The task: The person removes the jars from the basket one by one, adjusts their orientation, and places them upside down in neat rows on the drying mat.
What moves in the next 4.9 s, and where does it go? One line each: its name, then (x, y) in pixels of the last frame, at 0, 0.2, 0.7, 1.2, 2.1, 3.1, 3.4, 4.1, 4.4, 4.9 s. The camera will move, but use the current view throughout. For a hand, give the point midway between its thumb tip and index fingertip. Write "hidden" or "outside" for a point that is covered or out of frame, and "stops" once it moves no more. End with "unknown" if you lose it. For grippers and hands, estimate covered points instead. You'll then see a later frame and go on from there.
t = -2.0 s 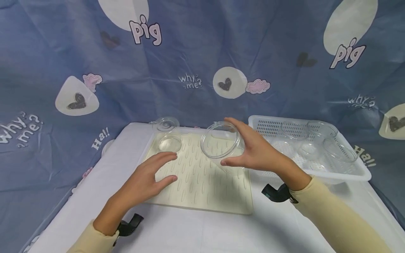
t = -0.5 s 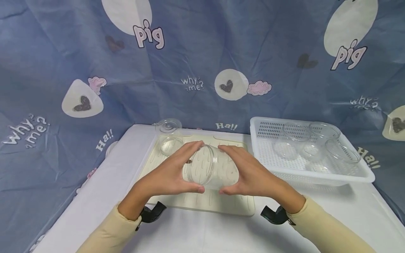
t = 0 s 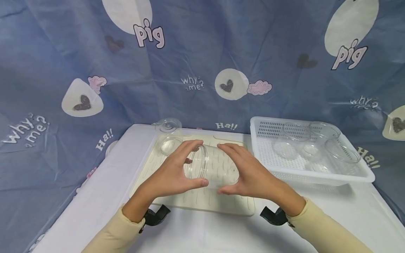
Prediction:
clear plastic jar: (211, 167) (212, 166) (213, 169) (212, 168) (242, 147) (231, 141) (227, 141) (213, 145) (209, 142) (205, 140)
left hand: (202, 161) (201, 161) (191, 156) (191, 154) (153, 188) (153, 192) stops
right hand: (213, 168) (214, 169) (221, 172) (221, 168) (245, 146) (230, 137) (224, 136) (210, 135) (206, 133) (201, 131)

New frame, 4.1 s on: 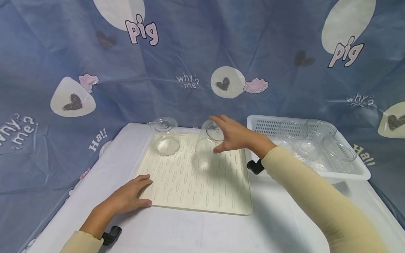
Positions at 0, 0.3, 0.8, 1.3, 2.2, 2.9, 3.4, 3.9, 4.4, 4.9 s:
clear plastic jar: (209, 144) (206, 142) (201, 139) (197, 140) stops
right hand: (206, 134) (202, 132) (197, 130) (193, 131) (189, 132) (189, 132) (190, 133) (190, 131) (202, 124) (234, 124)

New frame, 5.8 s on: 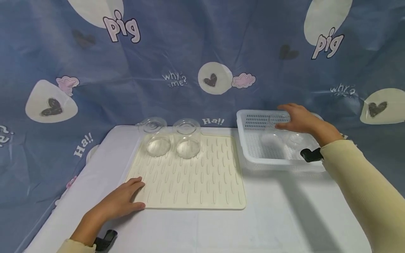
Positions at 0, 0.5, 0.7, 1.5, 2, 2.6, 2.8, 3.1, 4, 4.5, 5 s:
clear plastic jar: (277, 131) (277, 131) (277, 131) (274, 130) (273, 130) (273, 126) (272, 126) (265, 131) (213, 176) (202, 186) (201, 191)
left hand: (142, 195) (142, 195) (142, 195) (141, 195) (141, 195) (141, 195) (141, 195) (141, 195) (167, 182) (191, 186) (196, 192)
right hand: (271, 118) (272, 118) (273, 121) (275, 123) (273, 122) (271, 117) (270, 118) (262, 123) (210, 175) (198, 184) (196, 192)

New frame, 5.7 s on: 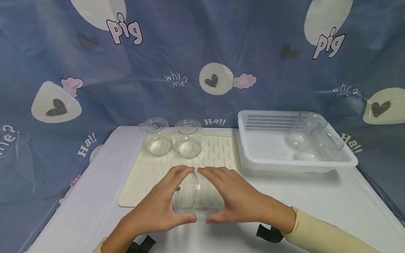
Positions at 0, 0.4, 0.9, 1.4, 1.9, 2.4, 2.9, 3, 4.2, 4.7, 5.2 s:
clear plastic jar: (201, 193) (200, 191) (197, 185) (195, 185) (213, 167) (225, 145) (223, 138) stops
left hand: (193, 192) (188, 191) (174, 176) (171, 178) (154, 191) (145, 195) stops
right hand: (198, 195) (201, 194) (210, 187) (208, 187) (226, 169) (226, 141) (219, 132) (218, 130) (216, 128) (213, 129) (212, 128)

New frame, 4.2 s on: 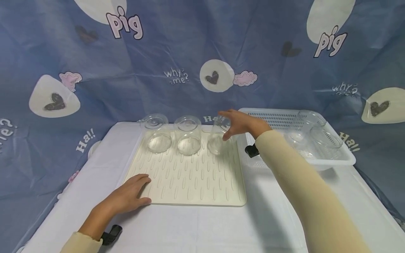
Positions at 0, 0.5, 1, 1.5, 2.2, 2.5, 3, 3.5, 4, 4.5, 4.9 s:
right hand: (216, 125) (213, 127) (211, 125) (210, 126) (209, 126) (209, 125) (223, 120) (260, 139) (306, 135) (319, 137) (317, 139)

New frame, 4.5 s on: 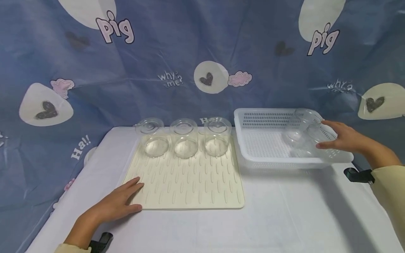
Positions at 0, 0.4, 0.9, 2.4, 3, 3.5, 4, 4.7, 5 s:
clear plastic jar: (313, 143) (309, 143) (307, 143) (313, 117) (271, 127) (217, 154) (196, 174) (200, 173) (197, 177)
left hand: (140, 196) (140, 196) (140, 196) (140, 196) (140, 196) (140, 196) (140, 196) (140, 188) (152, 182)
right hand: (316, 135) (314, 137) (313, 138) (315, 106) (271, 118) (214, 149) (189, 173) (193, 172) (190, 176)

